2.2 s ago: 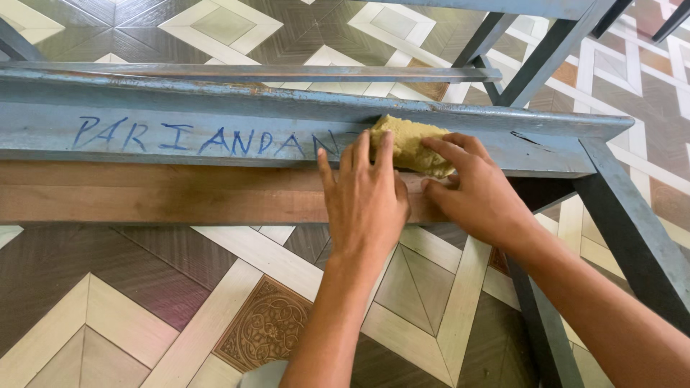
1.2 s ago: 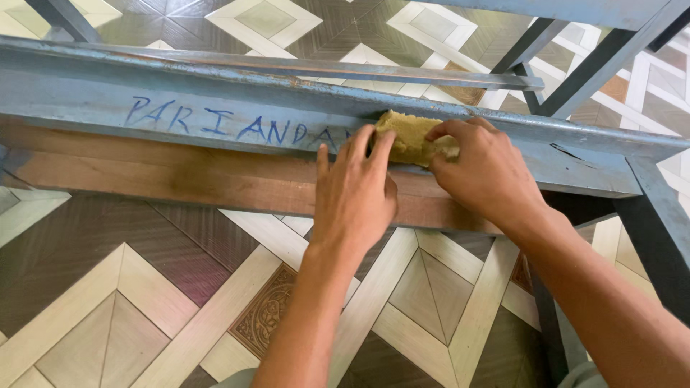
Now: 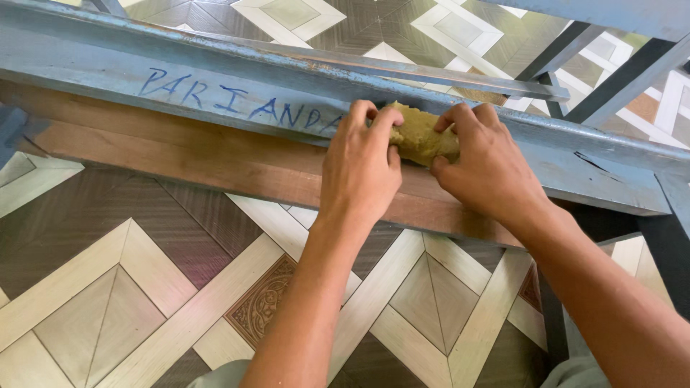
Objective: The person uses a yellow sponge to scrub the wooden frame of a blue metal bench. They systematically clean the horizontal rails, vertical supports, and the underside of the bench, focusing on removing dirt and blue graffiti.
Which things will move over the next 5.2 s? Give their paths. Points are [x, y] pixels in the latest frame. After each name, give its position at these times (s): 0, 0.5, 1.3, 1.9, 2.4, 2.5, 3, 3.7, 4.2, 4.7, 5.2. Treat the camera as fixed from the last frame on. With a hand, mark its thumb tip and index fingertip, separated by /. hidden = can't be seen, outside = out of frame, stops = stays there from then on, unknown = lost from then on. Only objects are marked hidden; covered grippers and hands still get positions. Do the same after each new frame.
yellow sponge: [419, 135] [346, 120] [426, 135] [344, 116] [429, 140] [452, 144] [458, 142] [309, 108] [316, 108] [251, 100] [215, 92]
left hand: [390, 148]/[395, 119] [316, 135]/[312, 104] [389, 147]/[394, 117] [310, 129]/[310, 100] [393, 157]/[403, 123] [411, 168]/[424, 131] [425, 158]/[434, 125] [284, 132]/[277, 96] [289, 130]/[283, 101] [227, 131]/[213, 86] [200, 121]/[184, 78]
right hand: [441, 164]/[445, 124] [370, 148]/[363, 109] [446, 161]/[440, 121] [371, 147]/[362, 108] [461, 166]/[450, 129] [482, 170]/[471, 133] [484, 170]/[477, 132] [347, 135]/[330, 105] [348, 137]/[339, 108] [288, 138]/[268, 98] [252, 124]/[241, 98]

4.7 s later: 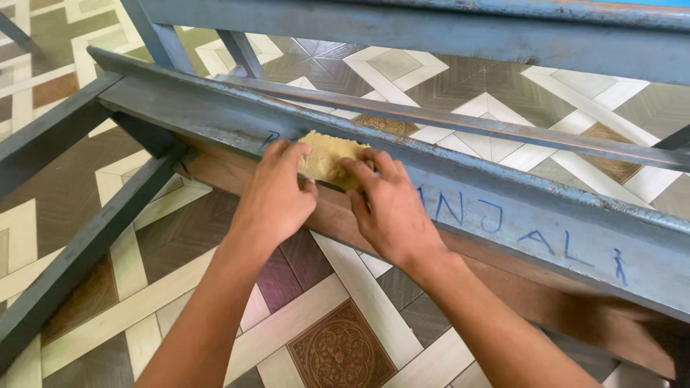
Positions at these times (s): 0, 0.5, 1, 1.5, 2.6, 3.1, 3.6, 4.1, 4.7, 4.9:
yellow sponge: [331, 160] [304, 152] [342, 162] [263, 134] [269, 139] [264, 139] [251, 133] [214, 120] [223, 125] [213, 117]
left hand: [309, 183]/[305, 146] [291, 173]/[285, 140] [320, 180]/[323, 150] [252, 166]/[238, 125] [253, 180]/[248, 133] [258, 178]/[251, 130] [240, 183]/[233, 124] [224, 175]/[201, 114] [222, 167]/[179, 117] [218, 177]/[184, 126]
right hand: [356, 194]/[344, 160] [328, 180]/[322, 158] [364, 186]/[365, 164] [278, 184]/[275, 133] [285, 183]/[282, 142] [286, 163]/[287, 143] [271, 155]/[271, 133] [235, 142]/[225, 107] [238, 145]/[232, 115] [231, 136]/[224, 109]

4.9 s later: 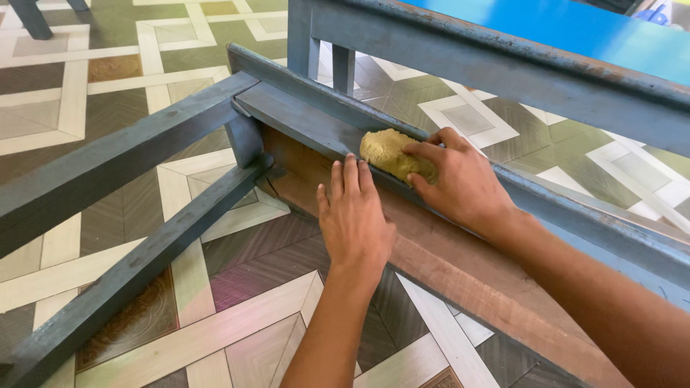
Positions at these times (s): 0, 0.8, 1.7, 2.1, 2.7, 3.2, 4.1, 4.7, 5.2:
yellow sponge: [395, 154] [383, 151] [325, 128] [304, 120] [306, 109] [307, 106] [287, 104] [306, 117] [263, 93]
left hand: [379, 214]/[358, 158] [364, 210]/[354, 161] [365, 185]/[345, 155] [361, 187]/[344, 157] [367, 197]/[357, 156] [370, 206]/[366, 162] [328, 192]/[340, 160] [294, 135]/[294, 110] [267, 126]/[249, 86]
right hand: [413, 176]/[407, 147] [403, 173]/[391, 144] [348, 150]/[333, 123] [326, 139]/[314, 115] [328, 129]/[317, 106] [333, 126]/[317, 104] [316, 119]/[297, 102] [325, 134]/[304, 111] [290, 117]/[266, 85]

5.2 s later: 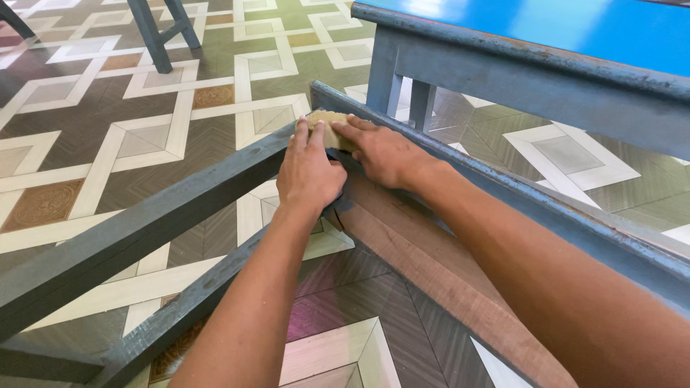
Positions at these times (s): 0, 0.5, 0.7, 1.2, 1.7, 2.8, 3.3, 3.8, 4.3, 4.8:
yellow sponge: [331, 129] [326, 141] [328, 143] [314, 125] [304, 115] [317, 126] [282, 144] [312, 135] [268, 157] [300, 149]
left hand: [332, 164]/[318, 121] [325, 173]/[320, 142] [323, 170]/[319, 138] [330, 149]/[309, 121] [316, 152]/[303, 116] [316, 158]/[310, 121] [273, 175]/[274, 141] [309, 172]/[307, 132] [254, 179]/[251, 146] [283, 173]/[284, 148]
right hand: [357, 156]/[335, 121] [357, 164]/[336, 142] [360, 160]/[336, 138] [342, 156]/[322, 127] [328, 131]/[316, 113] [346, 132]/[325, 114] [308, 155]/[287, 132] [340, 144]/[321, 120] [293, 163]/[266, 144] [316, 155]/[295, 133]

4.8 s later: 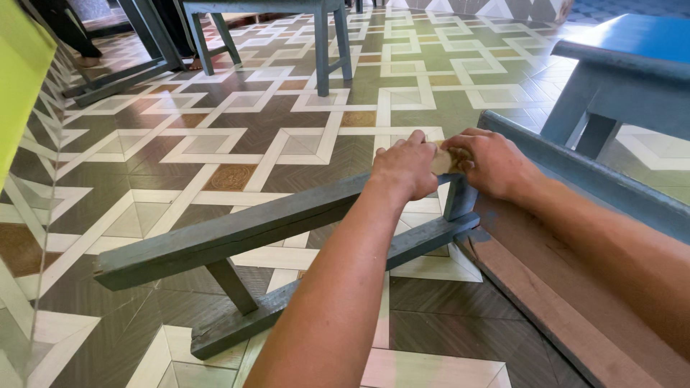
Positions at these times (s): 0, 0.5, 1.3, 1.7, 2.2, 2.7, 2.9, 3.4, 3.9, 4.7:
yellow sponge: [446, 160] [408, 165] [439, 159] [352, 179] [414, 163] [389, 165] [340, 187] [385, 172] [296, 195] [323, 192]
left hand: [427, 178]/[430, 157] [394, 174]/[387, 147] [420, 166]/[420, 151] [359, 173]/[353, 158] [396, 180]/[398, 154] [385, 176]/[377, 155] [354, 188]/[339, 175] [372, 185]/[371, 158] [291, 201]/[293, 186] [317, 199]/[316, 181]
right hand: [461, 167]/[444, 145] [419, 174]/[398, 158] [449, 170]/[431, 144] [383, 183]/[364, 158] [427, 171]/[405, 152] [402, 175]/[383, 152] [368, 188]/[354, 163] [407, 177]/[381, 156] [330, 186]/[304, 174] [350, 180]/[329, 170]

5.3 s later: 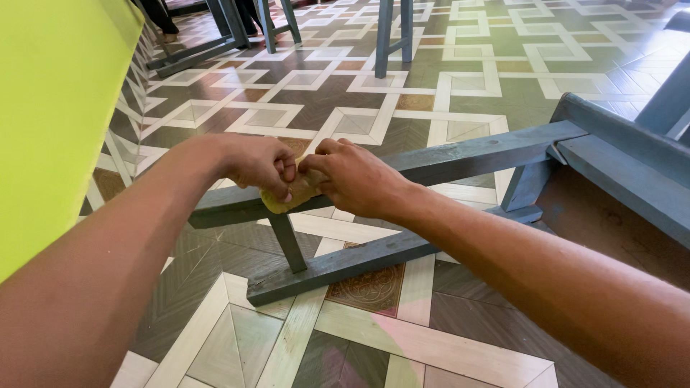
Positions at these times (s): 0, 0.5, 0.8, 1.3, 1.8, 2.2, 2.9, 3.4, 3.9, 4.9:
yellow sponge: [291, 191] [349, 170] [327, 174] [216, 193] [234, 193] [247, 192] [241, 202] [297, 203] [359, 191] [451, 170]
left hand: [284, 202]/[283, 184] [339, 186]/[345, 147] [317, 187]/[321, 140] [205, 217]/[208, 169] [219, 214]/[232, 166] [230, 214]/[240, 165] [226, 238]/[233, 172] [298, 216]/[302, 170] [353, 204]/[357, 161] [356, 193]/[367, 162]
right hand: [320, 187]/[302, 169] [380, 172]/[354, 154] [357, 174]/[335, 157] [245, 200]/[221, 182] [259, 193]/[243, 182] [277, 195]/[254, 177] [268, 207]/[245, 188] [335, 205]/[313, 192] [397, 195]/[376, 177] [481, 182]/[477, 153]

